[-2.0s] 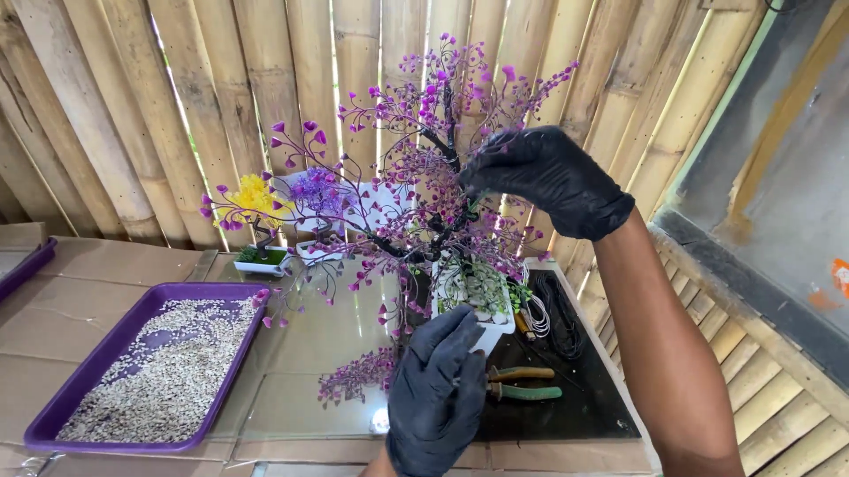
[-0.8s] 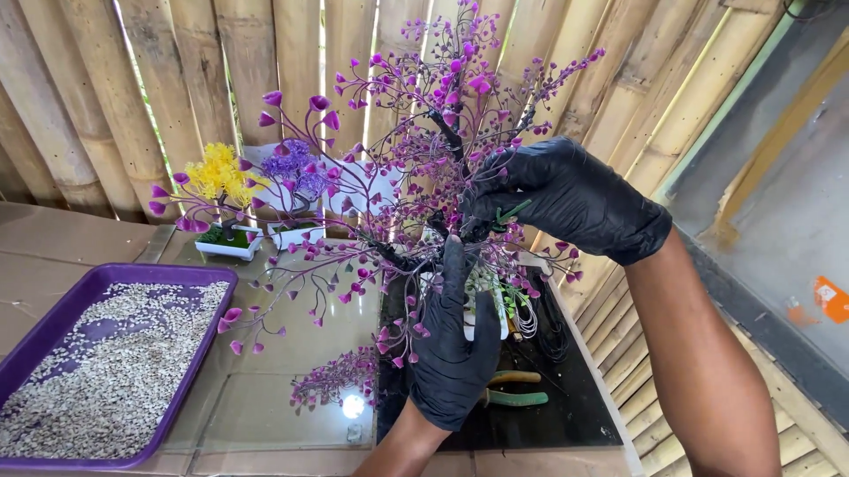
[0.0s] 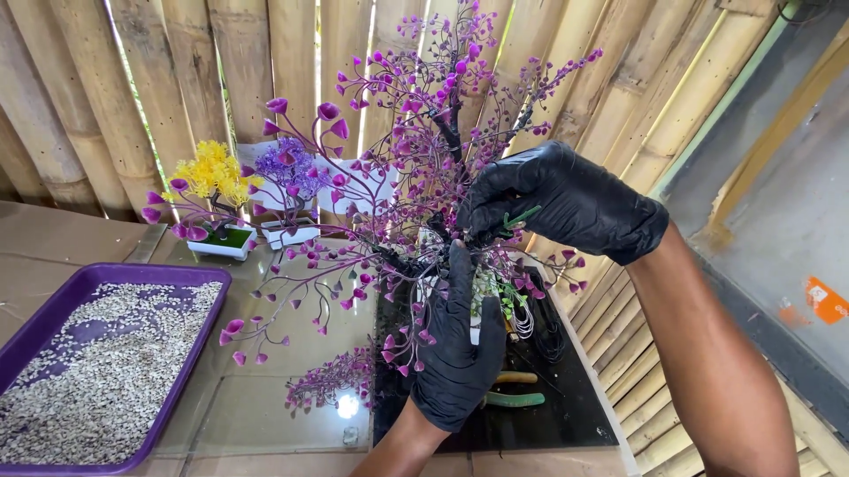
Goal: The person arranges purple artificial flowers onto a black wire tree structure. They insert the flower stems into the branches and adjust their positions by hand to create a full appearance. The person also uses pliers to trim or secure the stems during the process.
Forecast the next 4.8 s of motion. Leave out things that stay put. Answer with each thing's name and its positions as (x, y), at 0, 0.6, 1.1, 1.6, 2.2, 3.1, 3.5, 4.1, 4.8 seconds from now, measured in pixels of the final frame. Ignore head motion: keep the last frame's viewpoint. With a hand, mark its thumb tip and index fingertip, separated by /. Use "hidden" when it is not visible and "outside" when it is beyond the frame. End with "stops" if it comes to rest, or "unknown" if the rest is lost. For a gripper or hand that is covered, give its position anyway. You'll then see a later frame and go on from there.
purple flower sprig: (431, 148) (428, 160) (452, 152) (449, 169) (439, 183) (481, 238) (465, 213) (478, 170) (514, 153)
left hand: (494, 309)/(469, 266) (487, 304)/(477, 285) (490, 304)/(464, 264) (486, 307)/(459, 259) (487, 304)/(464, 270) (479, 308)/(456, 259) (484, 316)/(460, 267) (479, 308)/(455, 253) (474, 312)/(458, 263)
right hand: (498, 196)/(471, 204) (499, 203)/(474, 198) (499, 212)/(472, 206) (500, 210)/(477, 205) (506, 189)/(478, 191) (497, 231)/(476, 200) (504, 208)/(471, 201) (502, 227)/(474, 201) (476, 237)/(460, 227)

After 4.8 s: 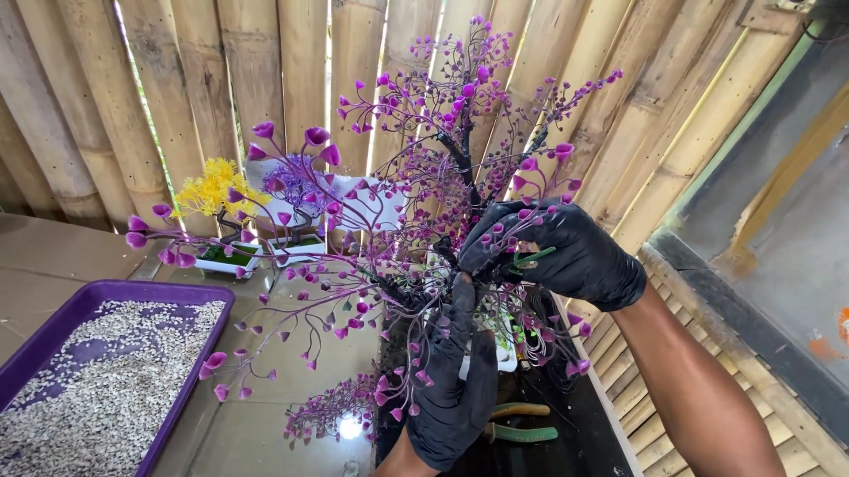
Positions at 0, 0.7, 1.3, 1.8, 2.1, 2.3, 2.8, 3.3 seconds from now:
purple flower sprig: (531, 192) (426, 243) (426, 243) (421, 256) (470, 93) (600, 56) (512, 172) (494, 188)
left hand: (483, 348)/(466, 297) (491, 347)/(466, 295) (496, 355)/(486, 327) (498, 358)/(479, 310) (499, 357)/(484, 322) (483, 354)/(477, 321) (485, 346)/(468, 306) (485, 345)/(471, 306)
right hand: (486, 272)/(469, 261) (503, 274)/(468, 265) (570, 285)/(581, 201) (470, 244)/(459, 225) (541, 138)/(563, 143) (554, 161)/(558, 150) (496, 257)/(486, 244) (499, 265)/(482, 255)

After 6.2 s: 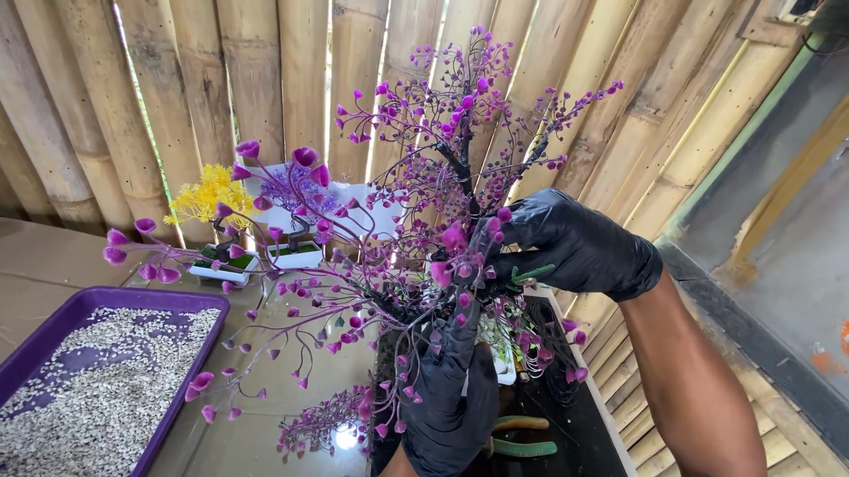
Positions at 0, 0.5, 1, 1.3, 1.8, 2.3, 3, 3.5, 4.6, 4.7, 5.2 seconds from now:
purple flower sprig: (467, 252) (394, 269) (394, 269) (394, 269) (394, 269) (394, 269) (394, 269) (394, 269) hidden hidden hidden
purple flower sprig: hidden hidden hidden hidden (368, 415) outside outside outside (571, 392) (576, 385) (567, 386)
small purple flower sprig: (314, 427) (314, 427) (307, 425) (303, 424) (298, 423) (274, 433) stops
right hand: (500, 258)/(486, 251) (530, 262)/(488, 229) (603, 459)/outside (352, 454)/(334, 419) (396, 429)/(388, 417) outside/(430, 470) outside/(492, 459) (518, 443)/(515, 427) (506, 321)/(507, 314) stops

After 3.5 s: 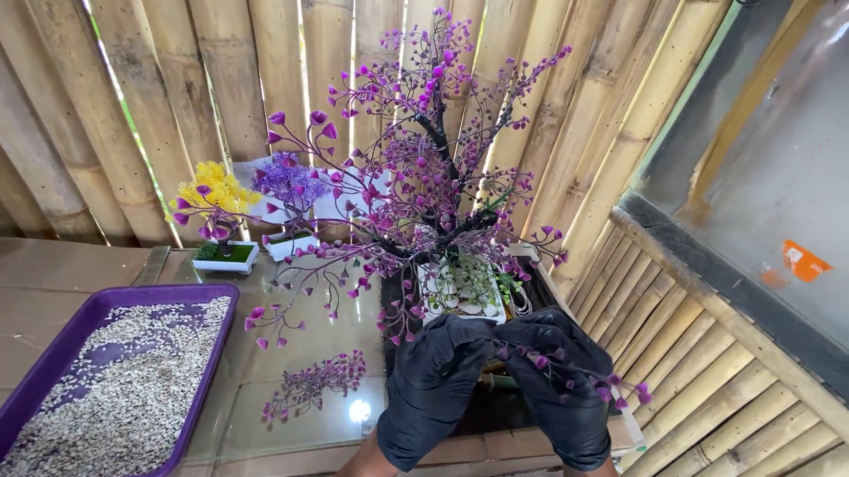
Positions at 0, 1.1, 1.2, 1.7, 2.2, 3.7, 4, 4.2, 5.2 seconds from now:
purple flower sprig: (573, 374) (545, 284) (549, 280) (543, 283) (537, 286) (510, 286) (504, 317) stops
small purple flower sprig: (302, 390) (302, 390) (302, 390) (302, 390) (302, 390) (302, 390) (302, 390) (302, 390) (272, 370)
left hand: (485, 347)/(487, 326) (476, 308)/(437, 252) (477, 305)/(446, 248) (470, 302)/(455, 250) (469, 299)/(454, 246) (468, 292)/(457, 243) (461, 323)/(449, 273) (419, 397)/(423, 349) (253, 384)/(258, 376)
right hand: (504, 342)/(500, 329) (484, 244)/(483, 237) (487, 245)/(488, 236) (485, 244)/(483, 238) (483, 244)/(483, 238) (465, 245)/(473, 221) (491, 279)/(509, 252) (536, 367)/(537, 363) (399, 368)/(400, 371)

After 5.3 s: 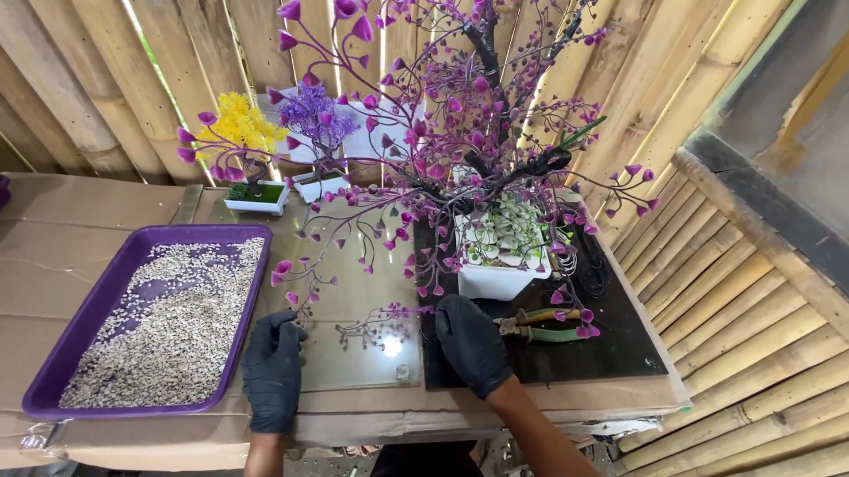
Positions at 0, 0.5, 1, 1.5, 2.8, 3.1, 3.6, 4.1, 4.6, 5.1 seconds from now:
purple artificial tree in white pot: (495, 172) (495, 172) (495, 172) (495, 172) (495, 172) (495, 172) (495, 172) (495, 172) (495, 172) (511, 148)
purple flower sprig: (378, 323) (394, 323) (405, 320) (489, 345) (654, 420) (691, 398) (741, 361) (755, 280) (670, 150) (615, 12)
small purple flower sprig: (305, 313) (318, 298) (321, 310) stops
left hand: (288, 326)/(293, 318) (361, 338)/(361, 335) (365, 341)/(367, 338) (457, 380)/(455, 372) (552, 377)/(553, 355) (575, 377)/(576, 374) (578, 371)/(571, 377) (642, 370)/(641, 338) (649, 300)/(660, 257) (566, 205)/(548, 174)
right hand: (441, 311)/(439, 314) (447, 317)/(443, 312) (461, 323)/(462, 297) (519, 356)/(513, 330) (562, 397)/(578, 363) (595, 373)/(609, 370) (626, 398)/(617, 353) (662, 402)/(687, 377) (698, 249)/(703, 268) (610, 79)/(601, 82)

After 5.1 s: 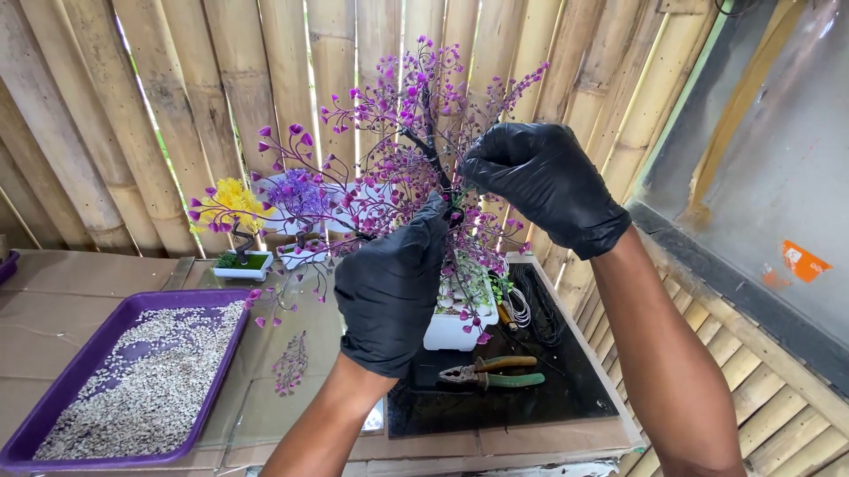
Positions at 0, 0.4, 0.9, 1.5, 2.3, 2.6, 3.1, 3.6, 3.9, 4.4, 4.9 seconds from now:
purple flower sprig: (458, 126) (446, 132) (445, 132) (442, 139) (443, 139) (439, 142) (439, 140) (436, 142) (441, 142) stops
left hand: (455, 245)/(438, 223) (476, 247)/(456, 213) (463, 240)/(442, 211) (471, 242)/(441, 216) (471, 257)/(438, 228) (470, 254)/(437, 225) (473, 248)/(439, 219) (467, 243)/(433, 216) (465, 240)/(432, 215) (468, 249)/(437, 219) (473, 253)/(442, 222)
right hand: (463, 163)/(459, 165) (452, 170)/(451, 176) (454, 172)/(451, 178) (455, 176)/(456, 183) (456, 181)/(454, 193) (460, 181)/(458, 190) (457, 185)/(455, 191) (458, 185)/(457, 186) (464, 186)/(465, 183) (460, 187)/(460, 186) (454, 183)/(456, 193)

